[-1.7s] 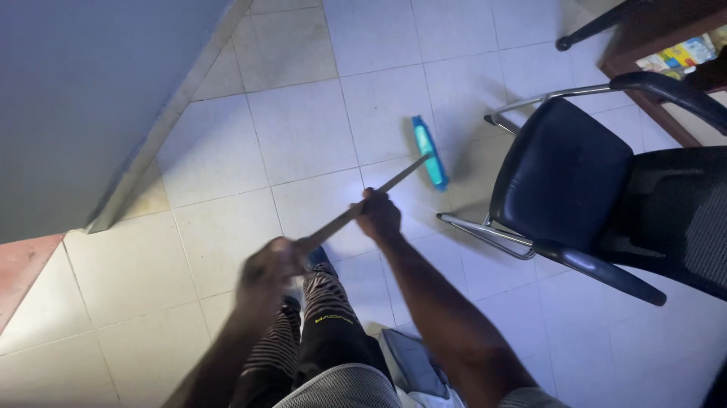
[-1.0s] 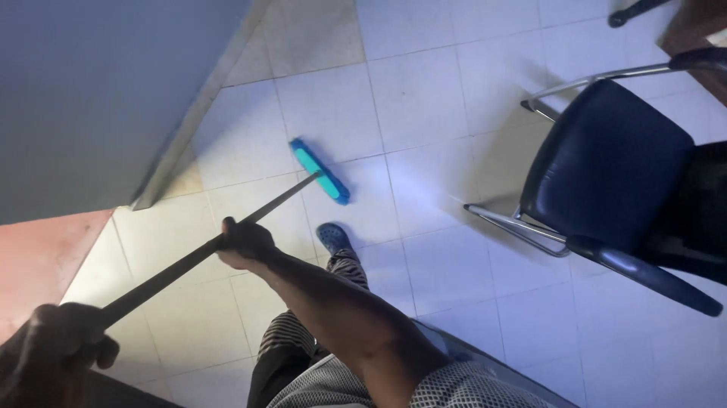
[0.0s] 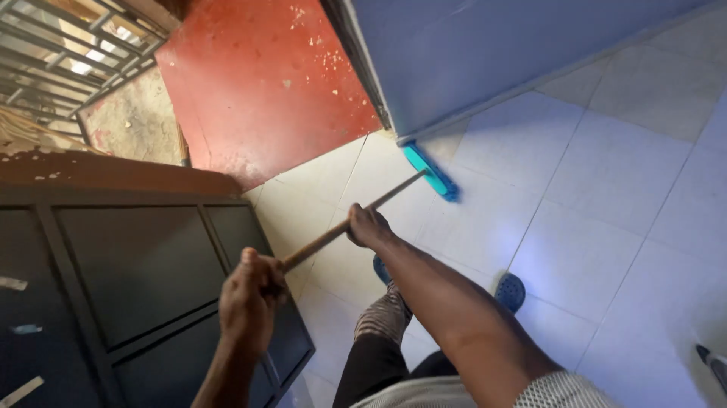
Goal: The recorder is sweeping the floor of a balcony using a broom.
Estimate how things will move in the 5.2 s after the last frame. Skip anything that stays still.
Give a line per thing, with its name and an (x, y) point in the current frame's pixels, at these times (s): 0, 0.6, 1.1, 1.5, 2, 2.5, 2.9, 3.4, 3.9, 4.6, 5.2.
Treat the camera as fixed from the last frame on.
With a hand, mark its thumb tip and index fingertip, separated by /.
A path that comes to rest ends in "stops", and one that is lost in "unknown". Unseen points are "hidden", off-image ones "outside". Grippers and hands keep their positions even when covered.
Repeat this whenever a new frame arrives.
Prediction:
turquoise broom with wooden handle: (384, 198) (474, 263) (502, 267) outside (548, 286) (537, 282) (322, 163) (325, 180) (264, 146) (289, 170) (274, 183)
left hand: (244, 252)/(267, 275) (364, 260)/(366, 290) (393, 232)/(391, 267) outside (481, 246)/(466, 290) (443, 269)/(430, 299) (164, 154)/(180, 184) (170, 151)/(175, 185) (88, 107)/(107, 151) (137, 154)/(148, 189) (151, 148)/(145, 180)
right hand: (346, 227)/(353, 216) (426, 262)/(439, 260) (424, 236)/(432, 241) (603, 397)/(626, 404) (467, 246)/(471, 258) (468, 268)/(480, 273) (294, 182)/(307, 177) (313, 199)/(329, 199) (257, 160)/(273, 162) (283, 187)/(297, 185) (274, 191)/(289, 197)

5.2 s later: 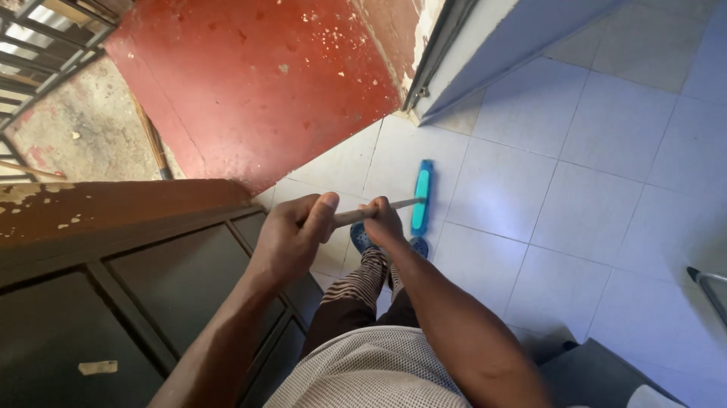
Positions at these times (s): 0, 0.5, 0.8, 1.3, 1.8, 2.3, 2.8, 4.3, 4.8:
turquoise broom with wooden handle: (399, 204) (378, 219) (426, 283) (536, 399) (464, 344) (454, 321) (444, 272) (343, 170) (319, 138)
left hand: (328, 200)/(317, 237) (373, 327)/(387, 293) (502, 363)/(507, 342) outside (534, 382)/(531, 377) (520, 340)/(512, 336) (510, 289)/(501, 284) (426, 174)/(416, 172) (404, 136)/(395, 132)
right hand: (357, 206)/(371, 209) (378, 217)/(371, 218) (441, 283)/(428, 264) outside outside/(562, 401) outside/(546, 373) (537, 339)/(529, 311) (438, 198)/(426, 182) (406, 146)/(402, 135)

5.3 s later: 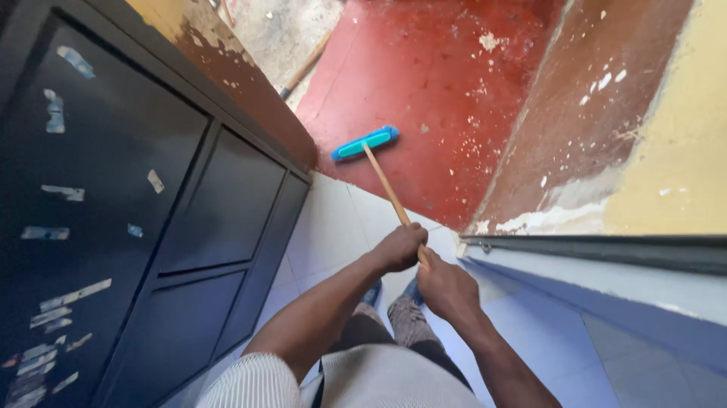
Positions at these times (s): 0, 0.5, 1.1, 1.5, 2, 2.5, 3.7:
turquoise broom with wooden handle: (391, 195) (365, 197) (364, 176) (365, 135) (341, 75) (312, 30) outside
left hand: (425, 259)/(422, 253) (402, 257)/(398, 250) (408, 228)/(404, 219) (416, 180)/(413, 172) (392, 122)/(386, 113) (365, 71)/(360, 63) (358, 9)/(350, 1)
right hand: (423, 267)/(427, 262) (398, 260)/(400, 251) (400, 230)/(404, 220) (411, 173)/(416, 164) (380, 107)/(385, 101) (352, 49)/(357, 44) unknown

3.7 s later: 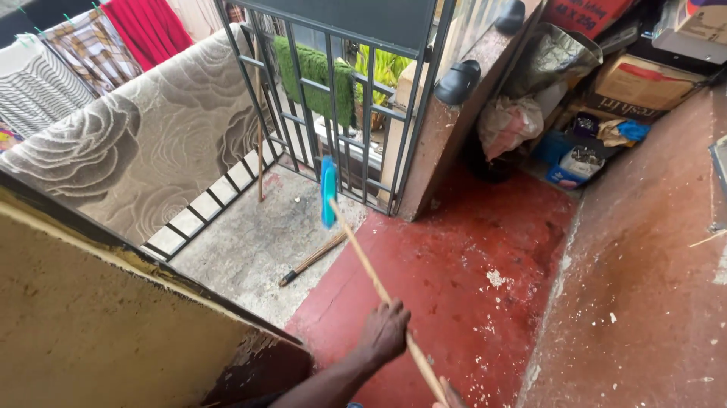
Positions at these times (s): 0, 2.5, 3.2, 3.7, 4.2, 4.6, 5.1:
turquoise broom with wooden handle: (369, 270) (370, 219) (383, 218) (384, 215) (375, 226) (379, 204) (383, 225)
left hand: (406, 334)/(401, 324) (400, 252)/(394, 247) (416, 255)/(407, 250) (407, 259)/(400, 253) (401, 260)/(394, 255) (402, 249)/(397, 243) (404, 259)/(398, 254)

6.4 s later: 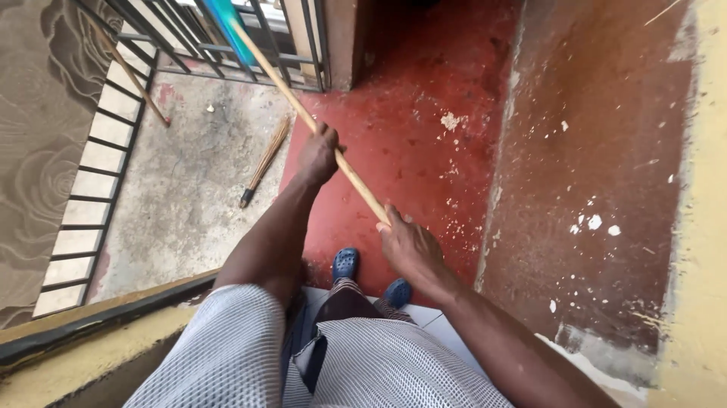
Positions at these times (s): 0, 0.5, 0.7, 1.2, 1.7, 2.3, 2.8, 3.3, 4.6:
turquoise broom with wooden handle: (300, 109) (372, 210) (397, 229) (343, 197) (402, 203) (346, 202) (301, 235) (484, 229) (413, 176)
left hand: (342, 153)/(335, 153) (408, 250)/(406, 243) (428, 270)/(425, 261) (392, 236)/(391, 229) (440, 241)/(439, 233) (401, 237)/(395, 229) (358, 257)/(354, 248) (478, 247)/(469, 240) (407, 184)/(391, 197)
right hand: (381, 228)/(387, 210) (475, 323)/(477, 297) (493, 329)/(498, 311) (401, 246)/(402, 247) (441, 247)/(442, 243) (437, 248)/(435, 234) (392, 272)/(385, 258) (477, 272)/(497, 245) (364, 181)/(365, 180)

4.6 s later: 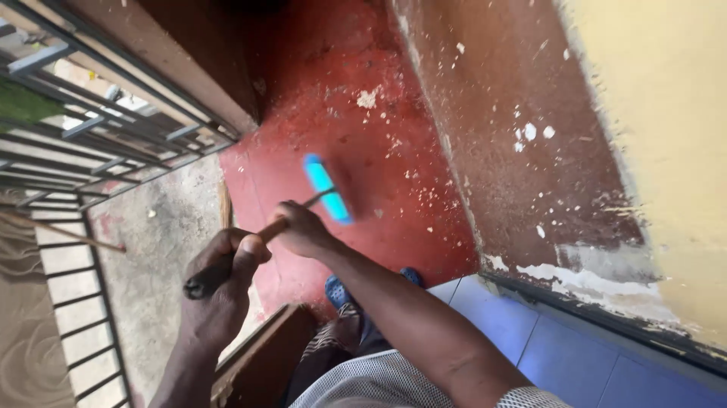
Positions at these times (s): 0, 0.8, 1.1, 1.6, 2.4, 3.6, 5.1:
turquoise broom with wooden handle: (304, 205) (237, 171) (302, 144) (249, 174) (277, 225) (191, 290) (291, 186)
left hand: (265, 241)/(264, 257) (275, 159)/(267, 175) (249, 167)/(261, 176) (229, 196)/(237, 200) (228, 265)/(242, 281) (119, 333)/(133, 355) (276, 219)/(275, 236)
right hand: (275, 227)/(277, 224) (241, 217)/(236, 214) (288, 180)/(286, 177) (253, 213)/(248, 211) (270, 254)/(281, 248) (197, 311)/(206, 299) (291, 199)/(301, 196)

